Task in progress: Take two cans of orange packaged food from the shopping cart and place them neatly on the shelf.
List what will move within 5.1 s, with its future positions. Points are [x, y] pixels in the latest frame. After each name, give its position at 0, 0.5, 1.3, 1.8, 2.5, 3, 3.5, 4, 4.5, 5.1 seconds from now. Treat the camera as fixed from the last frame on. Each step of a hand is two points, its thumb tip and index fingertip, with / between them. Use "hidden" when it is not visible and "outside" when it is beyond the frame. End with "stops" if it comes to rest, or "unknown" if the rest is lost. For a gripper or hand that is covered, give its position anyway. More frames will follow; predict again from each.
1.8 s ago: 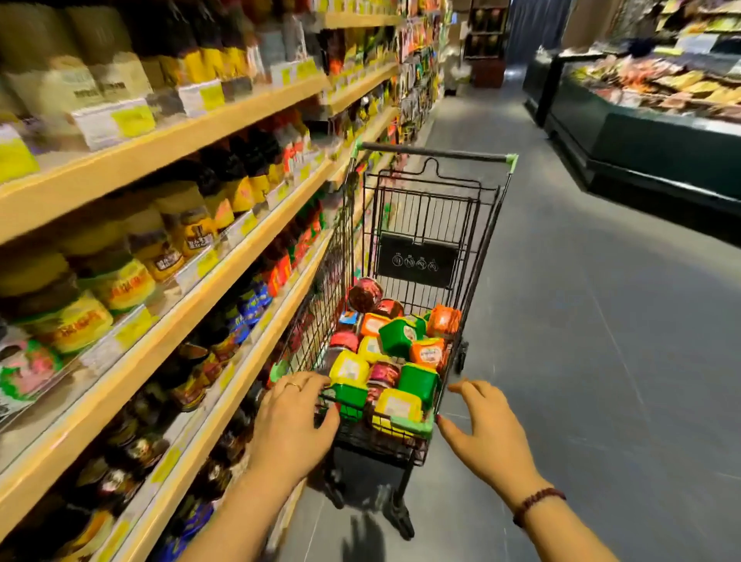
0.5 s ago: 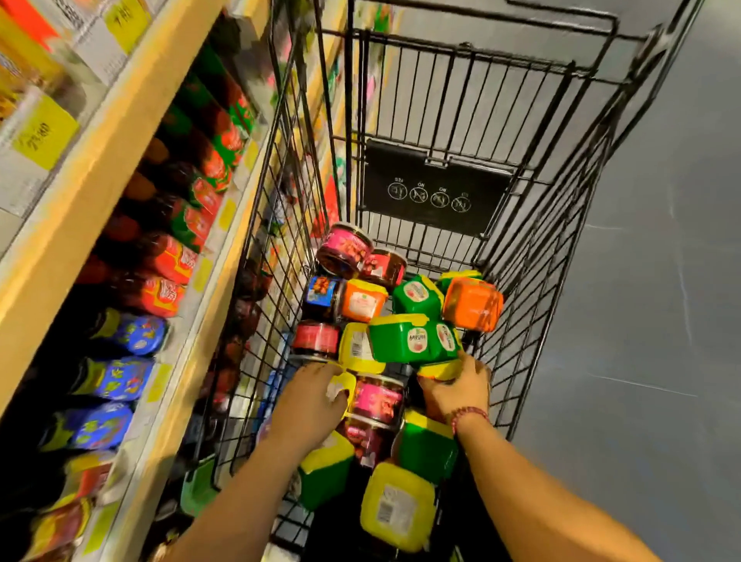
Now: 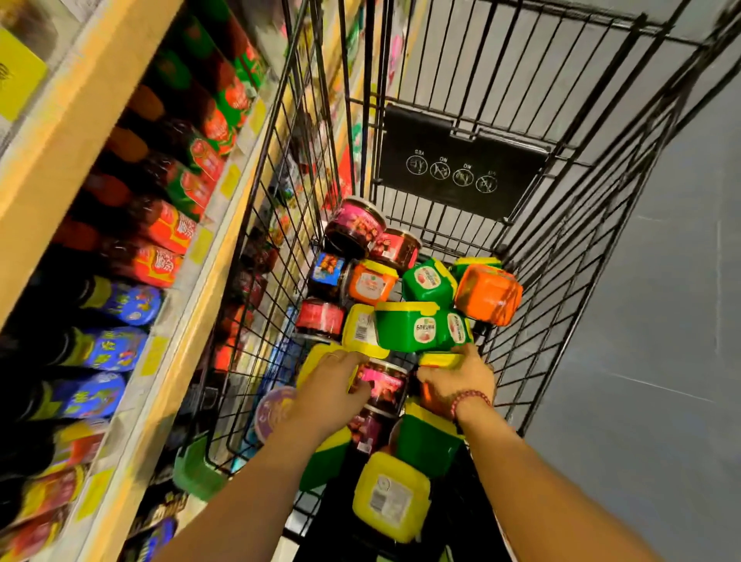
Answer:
orange sauce tub with yellow lid: [439, 380] [400, 369] [364, 352] [377, 347] [349, 331] [240, 327] [181, 531] hidden hidden hidden
orange sauce tub with yellow lid: [487, 294] [487, 294] hidden hidden [458, 244] [424, 256] [440, 324] outside hidden hidden
left hand: [370, 379]/[367, 352] [417, 386]/[382, 316] [374, 360]/[346, 332] [390, 358]/[357, 329] [371, 345]/[322, 307] [266, 352]/[254, 268] [254, 487]/[178, 369] unknown
right hand: [416, 372]/[446, 351] [377, 350]/[403, 338] unknown

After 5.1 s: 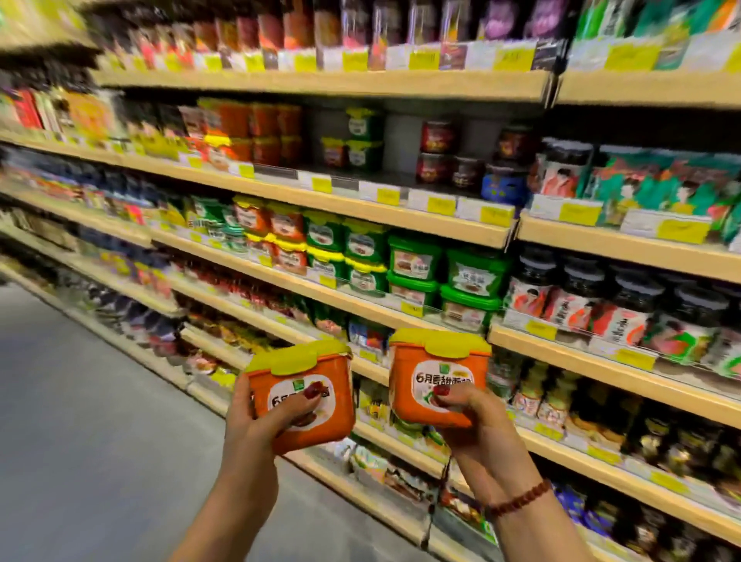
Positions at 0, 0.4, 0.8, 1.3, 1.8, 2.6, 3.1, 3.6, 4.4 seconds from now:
orange sauce tub with yellow lid: [301, 394] [255, 291] [228, 232] [158, 173] [175, 168] [194, 162] [199, 165] [190, 140] [239, 113]
orange sauce tub with yellow lid: [438, 378] [360, 275] [313, 205] [244, 139] [251, 127] [249, 142] [250, 147] [249, 148] [249, 153]
left hand: [312, 409]/[293, 357] [264, 295]/[251, 271] [239, 233]/[228, 216] [162, 167]/[165, 161] unknown
right hand: [437, 410]/[437, 385] [354, 287]/[355, 282] [311, 210]/[311, 208] [236, 147]/[246, 146] [244, 133]/[251, 132] [245, 147]/[262, 152] [244, 157]/[265, 162] [250, 154]/[280, 134] [242, 136]/[254, 119]

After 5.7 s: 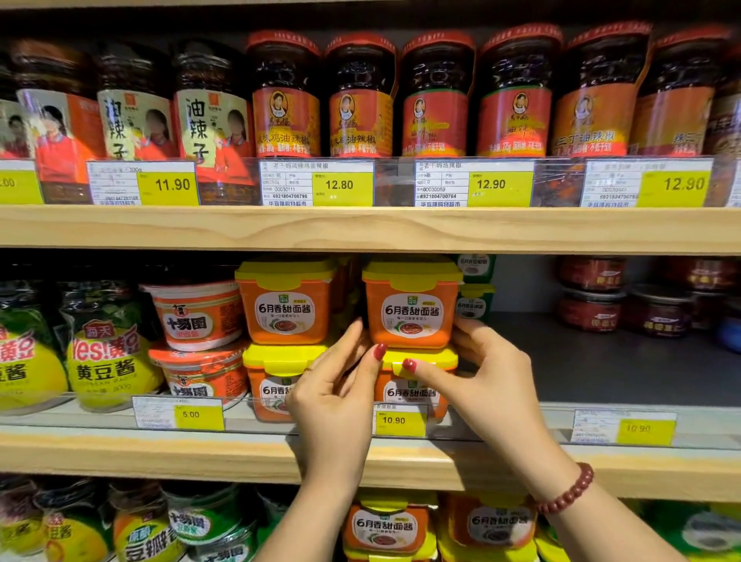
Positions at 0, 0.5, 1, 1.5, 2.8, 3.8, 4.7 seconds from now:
orange sauce tub with yellow lid: [411, 302] [407, 299] [399, 290] [396, 293] hidden hidden hidden
orange sauce tub with yellow lid: [415, 379] [407, 375] [402, 362] [400, 363] hidden hidden hidden
left hand: [379, 352]/[360, 318] [383, 361]/[361, 317] [381, 343]/[383, 338] [372, 343]/[370, 327] outside outside outside
right hand: [408, 365]/[438, 306] [404, 366]/[419, 306] [401, 348]/[415, 281] [398, 355]/[408, 323] unknown

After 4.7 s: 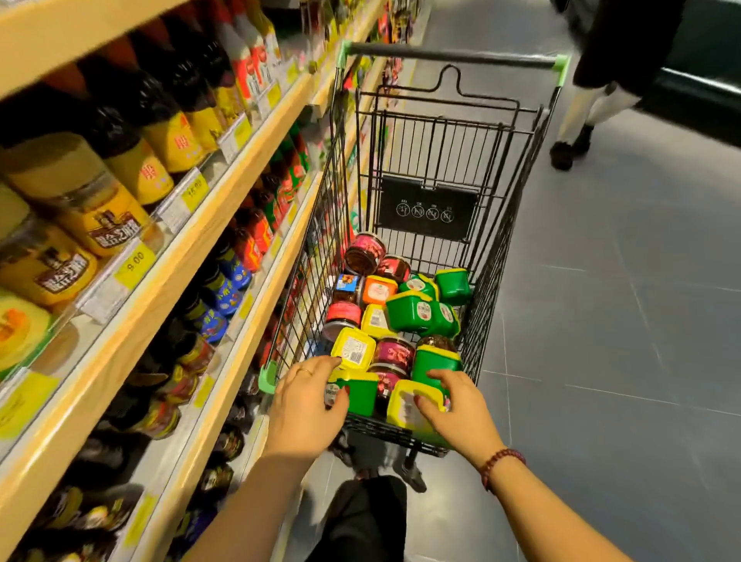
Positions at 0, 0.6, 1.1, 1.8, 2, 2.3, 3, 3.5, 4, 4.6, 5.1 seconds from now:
orange sauce tub with yellow lid: [415, 407] [412, 408] [410, 411] [402, 329] [399, 299] [399, 290] [450, 289] [428, 291] [389, 287] [351, 311] [350, 316]
left hand: [342, 388]/[340, 358] [390, 380]/[392, 368] [400, 392]/[401, 386] [403, 312]/[399, 294] [408, 317]/[399, 264] [408, 295]/[396, 250] [461, 285]/[420, 254] [385, 297]/[386, 292] [386, 272]/[386, 273] [348, 286]/[345, 301] [348, 286]/[332, 309]
right hand: [416, 397]/[424, 374] [402, 393]/[425, 380] [400, 401]/[418, 377] [411, 314]/[414, 329] [413, 289]/[413, 302] [420, 263]/[427, 286] [460, 261]/[447, 277] [444, 267]/[411, 272] [401, 258]/[390, 273] [387, 271]/[389, 274] [372, 289]/[384, 284]

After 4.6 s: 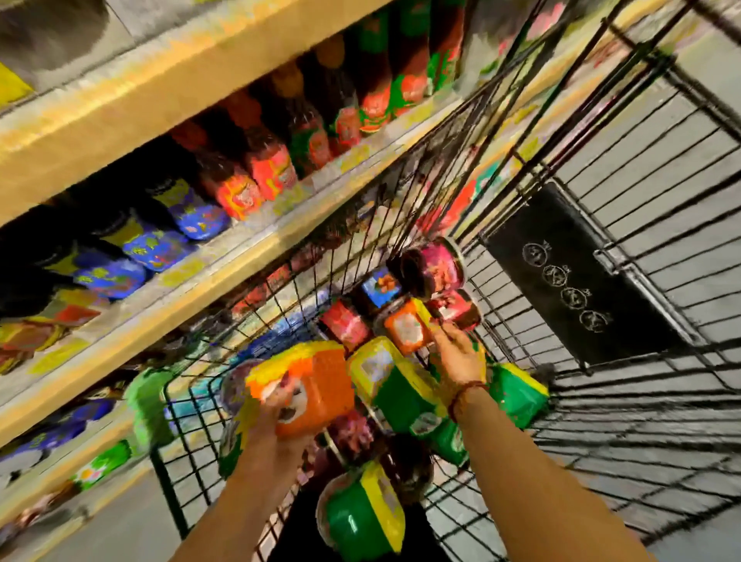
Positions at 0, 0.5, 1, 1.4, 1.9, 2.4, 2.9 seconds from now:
orange sauce tub with yellow lid: [301, 387] [312, 372] [293, 392] [254, 383] [88, 492] outside outside
orange sauce tub with yellow lid: [409, 326] [406, 324] [410, 326] [409, 323] [322, 545] outside outside
left hand: [295, 381]/[305, 367] [309, 365]/[297, 348] [275, 388]/[275, 368] [230, 369]/[241, 378] [20, 527]/[133, 428] outside/[44, 528] unknown
right hand: [428, 330]/[435, 328] [405, 319]/[430, 316] [408, 318]/[419, 321] [421, 326]/[428, 313] outside/[396, 480] outside/[305, 464] unknown

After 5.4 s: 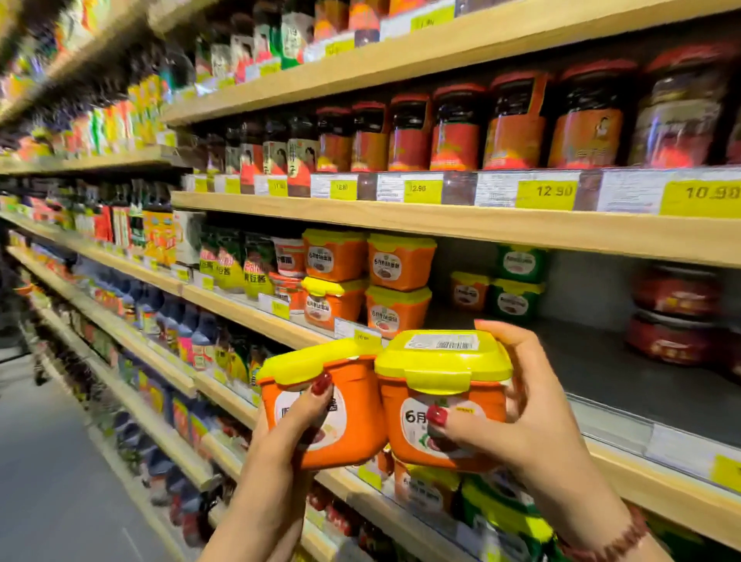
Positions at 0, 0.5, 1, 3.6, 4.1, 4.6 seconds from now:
orange sauce tub with yellow lid: [323, 402] [302, 340] [288, 300] hidden hidden [289, 280]
orange sauce tub with yellow lid: [445, 397] [391, 324] [357, 304] [383, 306] [391, 307] [362, 290]
right hand: [438, 444]/[469, 327] [389, 342]/[404, 284] [351, 320]/[377, 278] [374, 318]/[396, 286] [382, 312]/[409, 284] [362, 288]/[385, 270]

